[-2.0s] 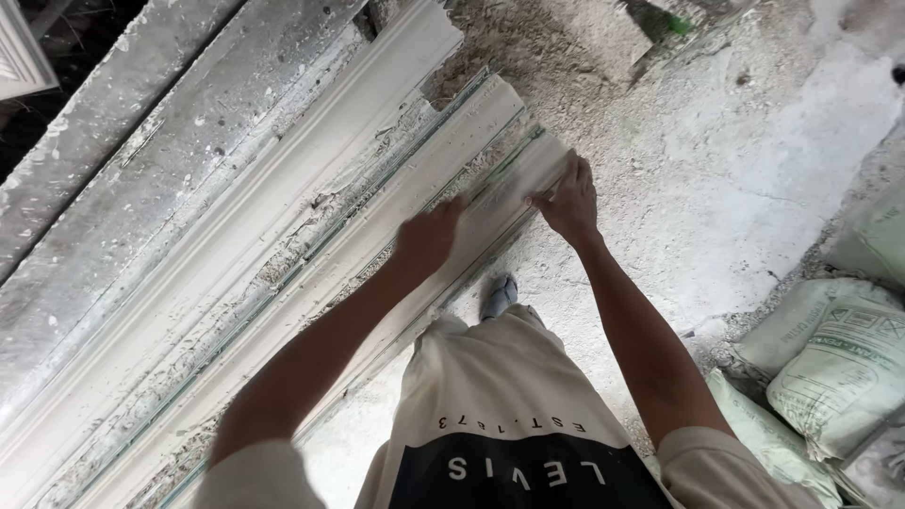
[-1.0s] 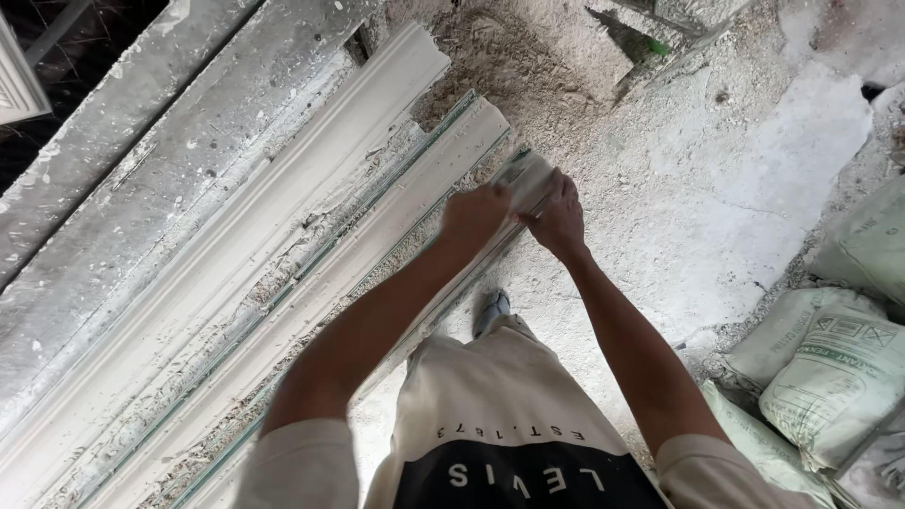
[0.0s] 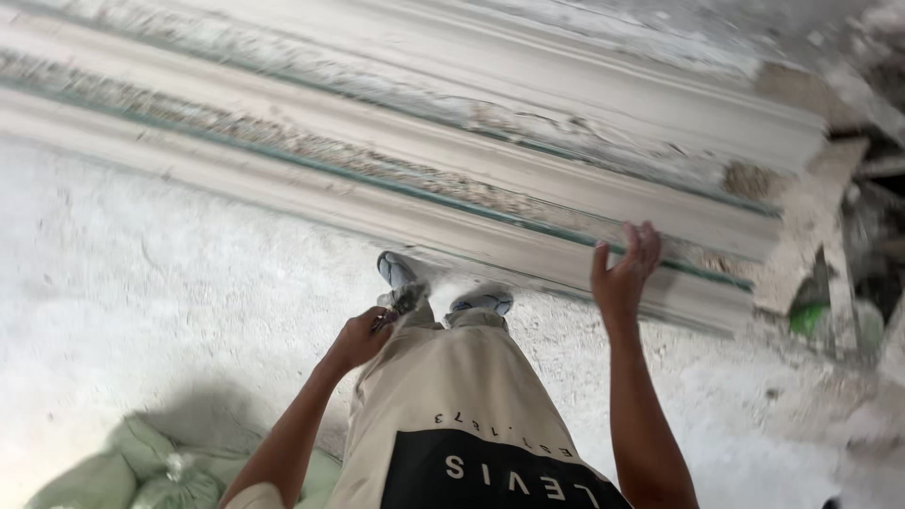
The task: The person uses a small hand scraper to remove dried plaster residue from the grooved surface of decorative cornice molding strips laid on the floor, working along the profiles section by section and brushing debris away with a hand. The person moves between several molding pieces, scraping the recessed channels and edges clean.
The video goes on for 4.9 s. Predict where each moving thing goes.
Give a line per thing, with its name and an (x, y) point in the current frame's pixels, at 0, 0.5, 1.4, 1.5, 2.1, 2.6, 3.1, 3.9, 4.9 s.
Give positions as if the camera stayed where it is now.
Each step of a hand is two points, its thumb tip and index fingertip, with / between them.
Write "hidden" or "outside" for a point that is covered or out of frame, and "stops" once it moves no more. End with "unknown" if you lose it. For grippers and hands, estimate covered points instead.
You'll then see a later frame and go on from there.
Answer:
small metal hand scraper with purple handle: (396, 307) (330, 260) (3, 220) outside outside outside outside outside outside
left hand: (392, 321)/(388, 310) (320, 271)/(327, 272) (4, 233)/(18, 221) outside outside outside outside outside outside
right hand: (599, 245)/(625, 224) (417, 233)/(420, 217) (19, 232)/(14, 208) outside outside outside outside outside outside

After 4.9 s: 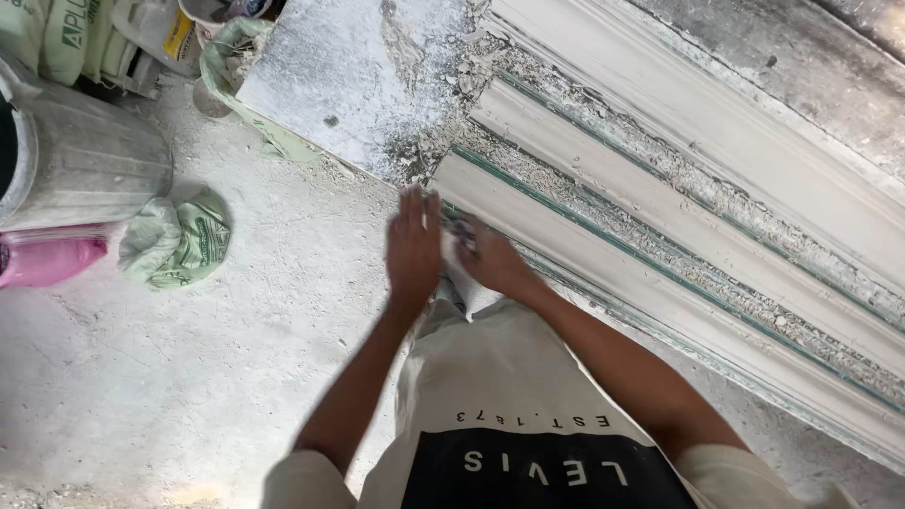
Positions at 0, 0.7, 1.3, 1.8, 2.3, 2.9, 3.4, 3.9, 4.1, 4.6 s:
small metal hand scraper with purple handle: (458, 229) (429, 203) (496, 231) (542, 262) (569, 279) (589, 289) (615, 302) (648, 313) stops
left hand: (435, 234)/(428, 203) (403, 212)/(412, 196) (472, 221)/(488, 224) (515, 254)/(533, 256) (548, 270)/(560, 272) (567, 276)/(582, 281) (596, 295)/(606, 290) (639, 307)/(630, 298) (631, 306)/(626, 301) (640, 314)/(641, 301)
right hand: (459, 244)/(460, 216) (595, 330)/(626, 326) (628, 320)/(673, 346) (623, 317)/(675, 346) (623, 321)/(673, 349) (621, 319)/(672, 348) (632, 329)/(676, 345) (660, 350)/(663, 342) (676, 367)/(695, 363) (679, 355)/(711, 363)

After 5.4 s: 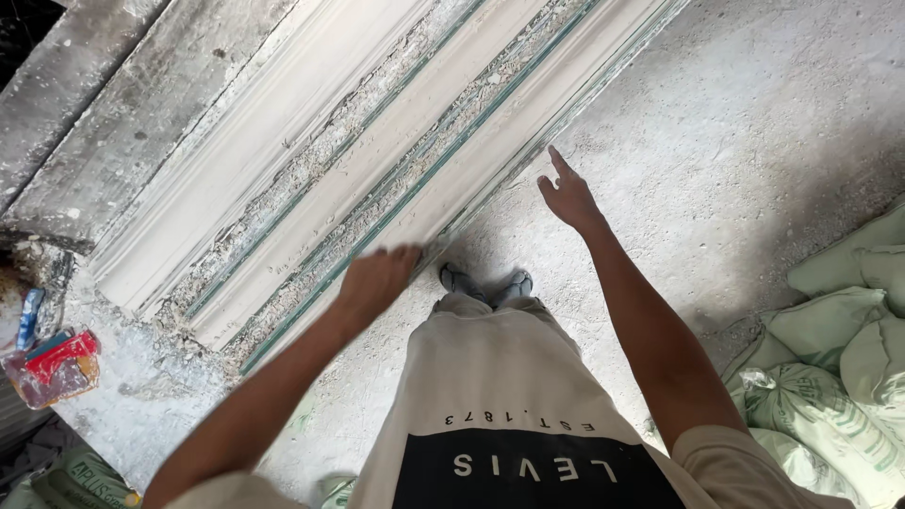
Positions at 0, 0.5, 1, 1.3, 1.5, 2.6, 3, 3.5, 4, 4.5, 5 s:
small metal hand scraper with purple handle: (424, 254) (452, 249) (500, 179) (451, 214) (449, 216) (466, 196) (463, 203) (498, 172) (548, 122) (548, 109) (531, 125)
left hand: (404, 268)/(414, 250) (436, 270)/(437, 251) (482, 192)/(484, 195) (436, 239)/(442, 216) (440, 238)/(443, 217) (454, 209)/(457, 199) (451, 221)/(454, 205) (483, 193)/(490, 172) (533, 141)/(531, 135) (546, 120)/(523, 134) (525, 135)/(522, 118)
right hand: (535, 175)/(547, 136) (530, 171)/(540, 134) (533, 173)/(535, 139) (568, 150)/(580, 116) (559, 136)/(584, 93) (553, 125)/(593, 85) (551, 125)/(592, 83) (553, 124)/(588, 83) (575, 118)/(586, 74) (594, 94)/(606, 51) (614, 64)/(640, 15)

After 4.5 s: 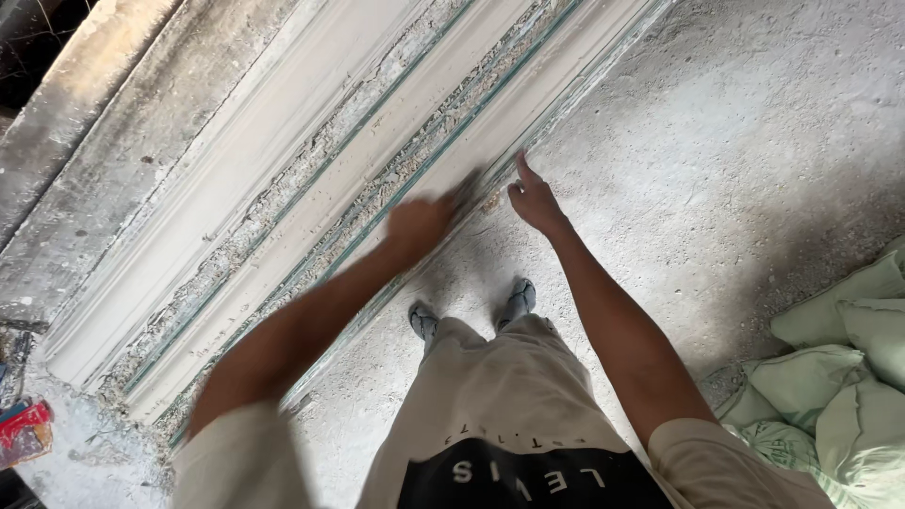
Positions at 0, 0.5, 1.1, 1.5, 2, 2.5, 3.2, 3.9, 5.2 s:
small metal hand scraper with purple handle: (460, 195) (437, 215) (517, 134) (594, 61) outside (585, 69) outside outside outside
left hand: (455, 208)/(438, 217) (429, 227)/(430, 207) (510, 146)/(514, 126) (573, 74)/(582, 63) (639, 15)/(641, 12) (578, 83)/(571, 69) outside outside outside
right hand: (503, 180)/(515, 138) (522, 151)/(545, 104) (600, 75)/(636, 16) (630, 67)/(670, 24) outside outside outside outside outside

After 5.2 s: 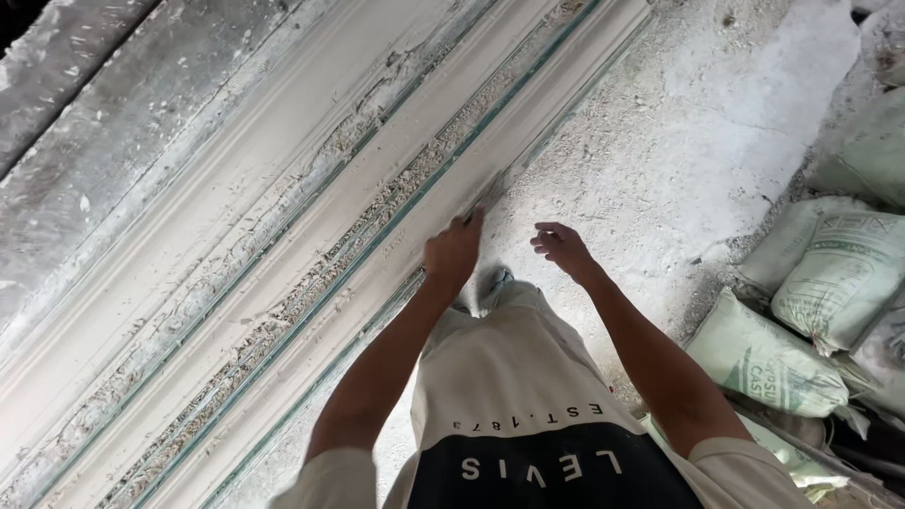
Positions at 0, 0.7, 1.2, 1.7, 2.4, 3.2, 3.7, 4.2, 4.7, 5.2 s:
small metal hand scraper with purple handle: (484, 202) (489, 173) (480, 201) (480, 210) (512, 163) (489, 171) (495, 180) (505, 172) (515, 160) (530, 141)
left hand: (471, 232)/(480, 205) (481, 188)/(477, 182) (476, 240)/(475, 214) (484, 246)/(472, 227) (495, 183)/(493, 184) (477, 177)/(473, 178) (483, 203)/(480, 186) (492, 200)/(490, 182) (506, 179)/(507, 163) (514, 165)/(519, 138)
right hand: (535, 226)/(528, 219) (527, 169)/(518, 171) (591, 90)/(602, 80) (622, 15)/(609, 23) (577, 74)/(575, 73) (557, 102)/(600, 56) (558, 106)/(603, 57) (559, 106)/(607, 57) (563, 106)/(607, 60) (562, 111)/(599, 70)

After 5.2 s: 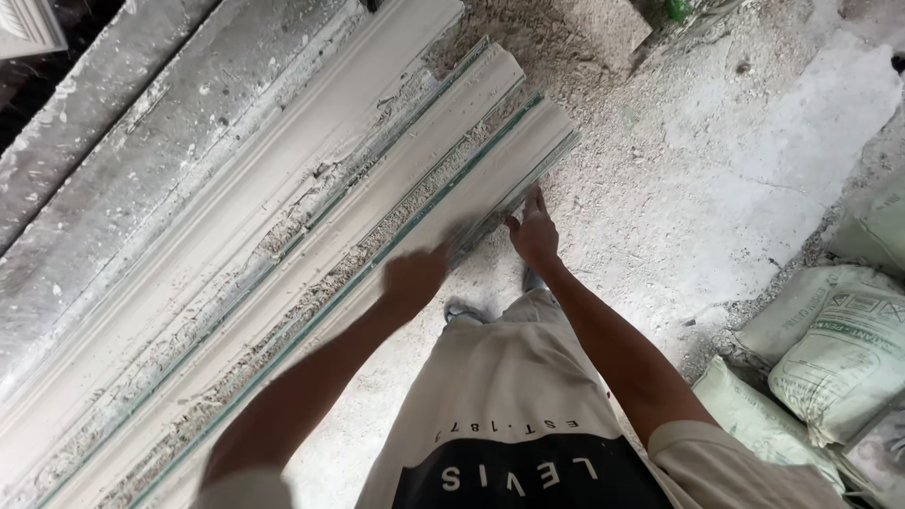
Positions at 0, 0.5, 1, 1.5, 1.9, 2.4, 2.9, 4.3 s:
small metal hand scraper with purple handle: (461, 242) (472, 228) (479, 217) (528, 169) (479, 226) (537, 171) (522, 179) (487, 148)
left hand: (443, 265)/(451, 237) (459, 249)/(461, 230) (466, 230)/(468, 216) (513, 194)/(520, 176) (460, 258)/(466, 233) (515, 198)/(516, 187) (494, 207)/(496, 193) (479, 170)/(473, 150)
right hand: (498, 210)/(537, 171) (557, 159)/(555, 150) (583, 135)/(548, 142) (593, 132)/(549, 144) (598, 121)/(556, 136) (605, 128)/(551, 139) (594, 122)/(539, 132) (547, 110)/(535, 125)

